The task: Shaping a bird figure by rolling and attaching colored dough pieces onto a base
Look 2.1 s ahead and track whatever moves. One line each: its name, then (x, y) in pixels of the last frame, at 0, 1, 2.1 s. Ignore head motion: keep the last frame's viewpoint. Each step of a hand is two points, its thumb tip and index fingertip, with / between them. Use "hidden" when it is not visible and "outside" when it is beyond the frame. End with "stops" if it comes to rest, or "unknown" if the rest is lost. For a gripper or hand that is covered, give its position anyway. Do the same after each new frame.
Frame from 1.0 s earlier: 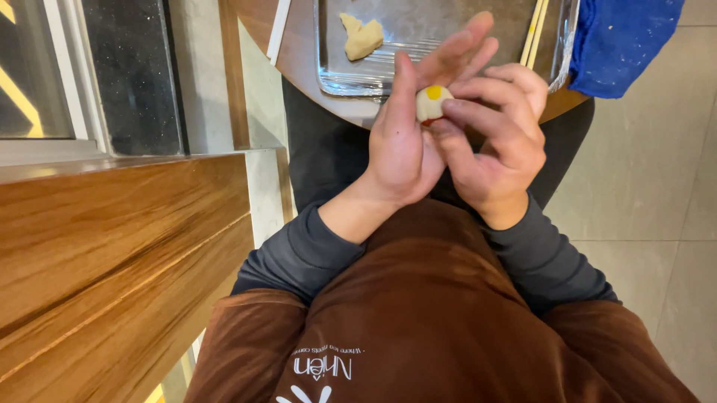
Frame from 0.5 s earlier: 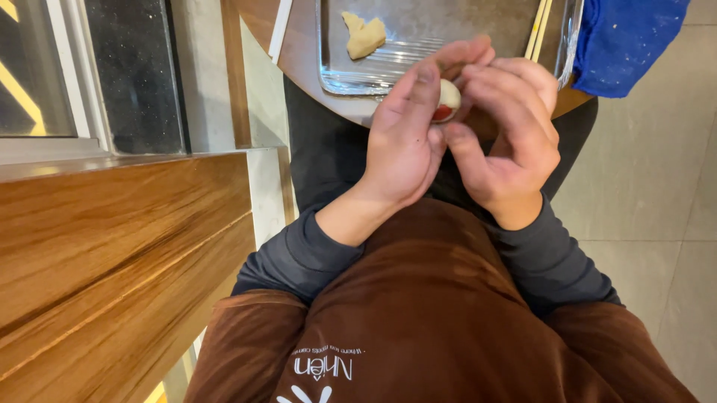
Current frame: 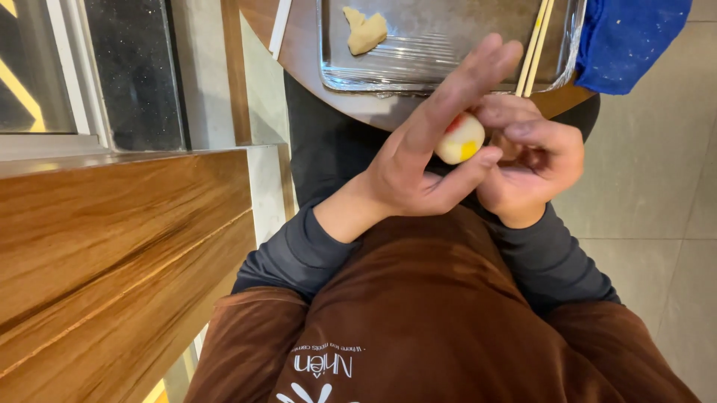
white dough ball with red and yellow patches: (460, 138) (445, 92) (453, 96)
left hand: (497, 149)/(500, 68) (432, 80)/(463, 37) (432, 65)/(472, 50)
right hand: (468, 154)/(518, 137) (478, 95)/(474, 95) (458, 102)/(459, 98)

